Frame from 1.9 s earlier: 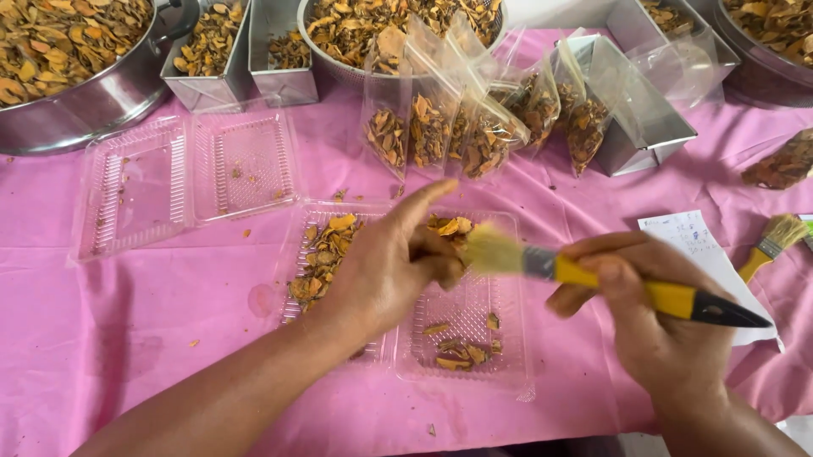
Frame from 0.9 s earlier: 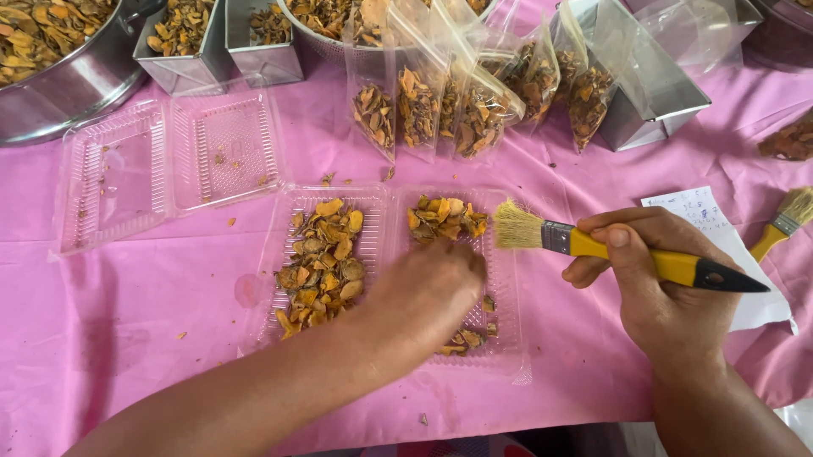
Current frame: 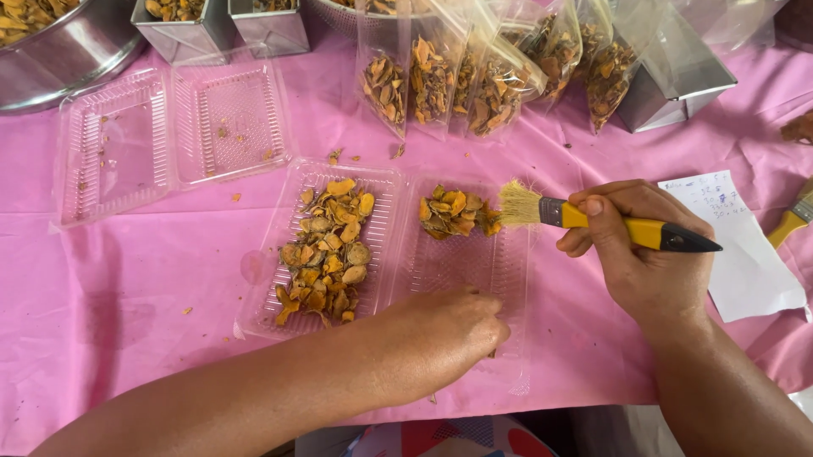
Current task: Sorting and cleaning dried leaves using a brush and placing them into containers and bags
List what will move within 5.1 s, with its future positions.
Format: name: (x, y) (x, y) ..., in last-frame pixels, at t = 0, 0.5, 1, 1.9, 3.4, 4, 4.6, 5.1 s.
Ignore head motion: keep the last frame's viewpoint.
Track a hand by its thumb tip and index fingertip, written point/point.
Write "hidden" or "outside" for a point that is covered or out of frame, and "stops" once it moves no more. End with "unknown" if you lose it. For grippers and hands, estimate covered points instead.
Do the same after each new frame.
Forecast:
yellow-handled brush with black tip: (607, 223) (600, 225) (610, 318) (654, 271) (608, 274) (611, 292) (656, 270) (633, 266)
left hand: (473, 351)/(466, 360) (453, 361)/(446, 362) (463, 279)/(473, 253) (443, 202)/(448, 195) (423, 354)/(434, 355) (451, 294)/(463, 273) (435, 234)/(451, 257) (474, 357)/(476, 362)
right hand: (591, 194)/(578, 199) (588, 197)/(576, 201) (617, 311)/(569, 287) (665, 247)/(625, 247) (605, 245)/(585, 252) (612, 275)/(579, 268) (660, 243)/(627, 247) (633, 242)/(604, 243)

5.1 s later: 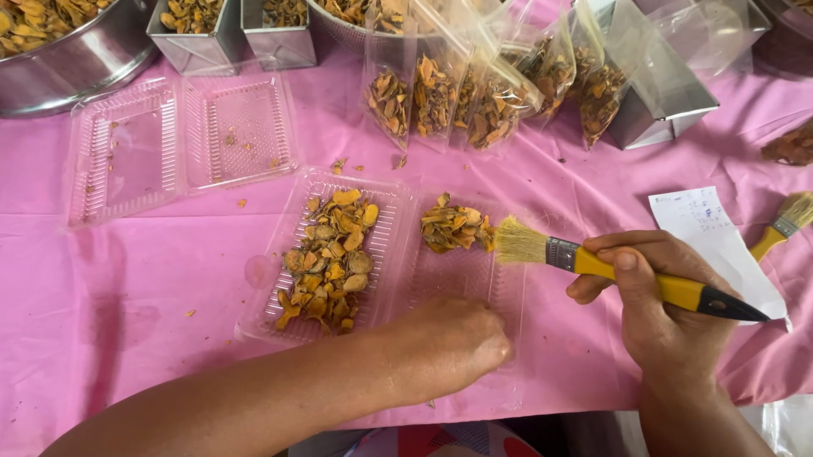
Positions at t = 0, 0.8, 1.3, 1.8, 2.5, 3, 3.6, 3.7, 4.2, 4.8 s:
yellow-handled brush with black tip: (625, 273) (646, 272) (582, 304) (553, 189) (576, 245) (455, 225) (470, 236) (479, 224) stops
clear clamshell container with dried slices: (391, 273) (391, 273) (406, 277) (490, 279) (480, 281) (492, 268) (484, 265) (493, 263) (487, 261) (487, 261)
small clear zip bag: (635, 63) (635, 63) (635, 63) (635, 63) (635, 63) (635, 63) (635, 63) (635, 63) (635, 63) (574, 49)
left hand: (472, 363)/(475, 367) (481, 243)/(481, 242) (392, 200)/(397, 193) (339, 344)/(337, 364) (383, 175)/(382, 179) (331, 333)/(321, 339) (362, 218)/(377, 164) (369, 213)/(378, 159) (415, 211)/(394, 212) (491, 206)/(470, 41)
right hand: (625, 250)/(598, 251) (653, 251)/(621, 251) (563, 286)/(549, 313) (534, 196)/(534, 184) (554, 251)/(552, 240) (445, 244)/(430, 225) (481, 287)/(453, 251) (496, 277)/(458, 239) (648, 112)/(702, 50) (703, 41)/(683, 53)

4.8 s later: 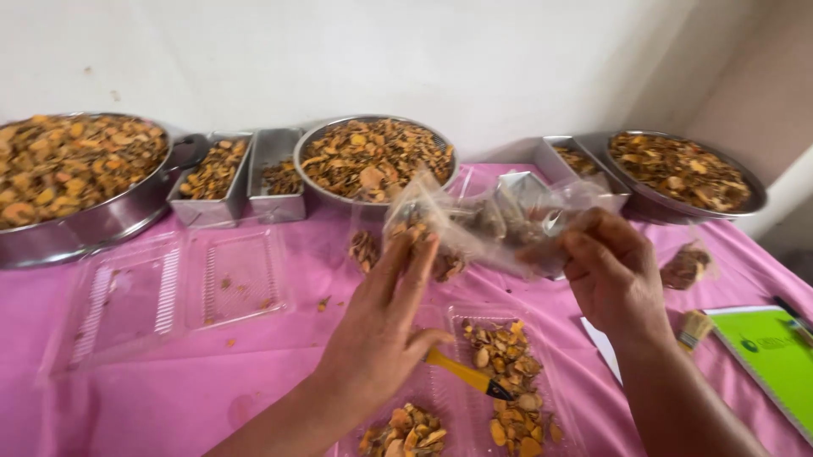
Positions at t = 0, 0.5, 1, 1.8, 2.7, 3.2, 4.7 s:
small clear zip bag: (498, 231) (430, 244) (418, 285) (413, 294) (410, 249) (392, 315) (436, 335)
left hand: (455, 344)/(429, 239) (395, 300)/(390, 244) (386, 277)/(389, 273) (390, 281)/(394, 286) (381, 279)/(377, 286) (410, 364)/(412, 264) (385, 309)/(390, 314)
right hand: (569, 239)/(559, 245) (478, 243)/(465, 245) (424, 304)/(404, 262) (430, 324)/(416, 290) (462, 271)/(451, 254) (437, 316)/(448, 329) (431, 331)/(421, 316)

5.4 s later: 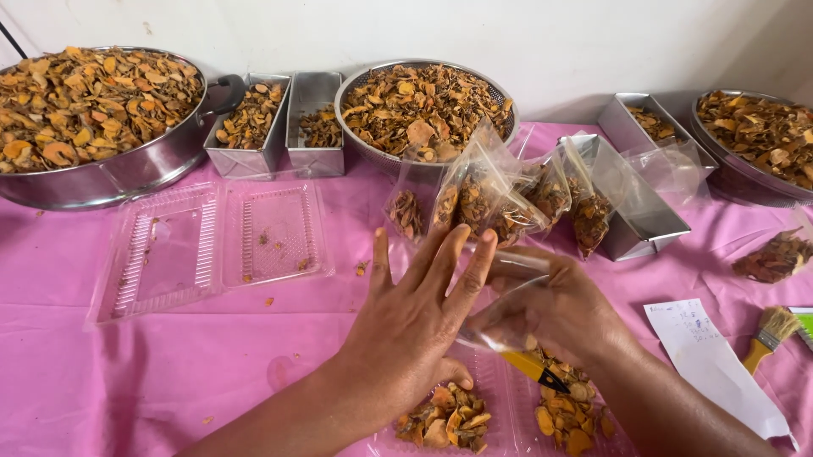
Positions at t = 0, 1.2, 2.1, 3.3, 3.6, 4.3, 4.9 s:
yellow-handled brush with black tip: (518, 361) (518, 361) hidden (566, 331) (601, 350) stops
small clear zip bag: (476, 294) (449, 283) (458, 302) (419, 308) (426, 316) (424, 302) (424, 298)
left hand: (466, 389)/(488, 241) (441, 340)/(430, 203) (445, 391)/(448, 237) (393, 364)/(410, 234) (391, 378)/(413, 245) (398, 379)/(402, 236) (413, 391)/(415, 240)
right hand: (494, 307)/(482, 276) (465, 350)/(448, 297) (471, 333)/(430, 314) (574, 378)/(554, 335) (483, 408)/(405, 397) (448, 364)/(425, 360) (460, 322)/(427, 267)

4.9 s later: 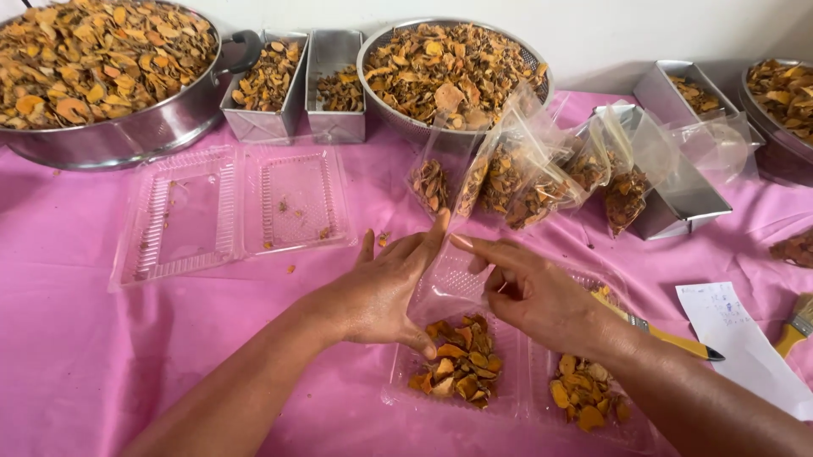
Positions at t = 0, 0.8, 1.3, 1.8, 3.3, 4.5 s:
small clear zip bag: (451, 273) (448, 281) (450, 279) (448, 278) (438, 269) (443, 253)
left hand: (437, 365)/(444, 213) (433, 338)/(425, 188) (438, 337)/(423, 189) (437, 340)/(424, 191) (454, 318)/(408, 186) (441, 307)/(410, 178)
right hand: (488, 298)/(455, 241) (460, 366)/(435, 352) (482, 337)/(469, 342) (455, 346)/(434, 334) (455, 252)/(427, 221) (461, 266)/(445, 245)

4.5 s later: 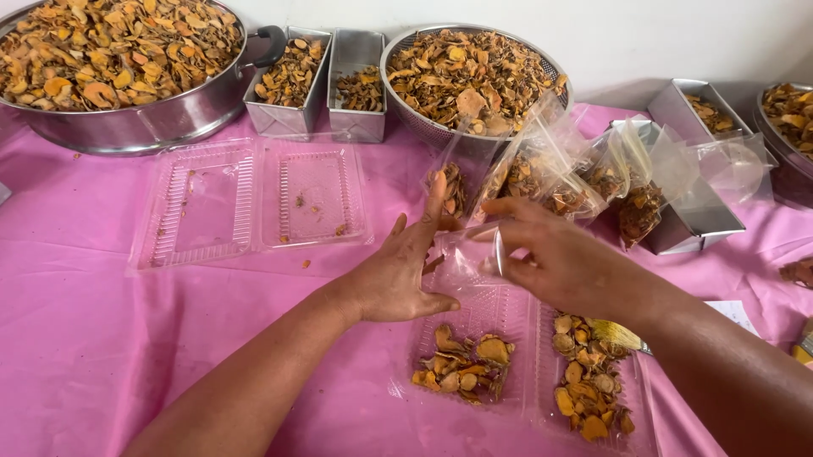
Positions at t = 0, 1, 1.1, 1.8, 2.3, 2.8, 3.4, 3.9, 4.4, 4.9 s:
small clear zip bag: (464, 256) (466, 267) (466, 269) (469, 272) (459, 259) (466, 256) (462, 259) (467, 267) (461, 264) (457, 266)
pinch of dried orange slices: hidden hidden hidden hidden hidden (457, 360) (540, 294) (509, 251) (434, 265) (435, 265)
left hand: (457, 310)/(436, 181) (462, 332)/(443, 190) (463, 327)/(443, 190) (459, 321)/(430, 173) (452, 294)/(410, 161) (454, 303)/(415, 167) (451, 307)/(417, 170) (453, 328)/(431, 183) (457, 316)/(425, 177) (457, 310)/(417, 181)
right hand: (483, 270)/(465, 249) (478, 273)/(461, 260) (461, 306)/(444, 239) (511, 274)/(446, 246) (529, 311)/(531, 318) (462, 355)/(442, 352) (555, 314)/(534, 289) (515, 270)/(503, 251) (486, 246)/(479, 226) (494, 298)/(455, 212)

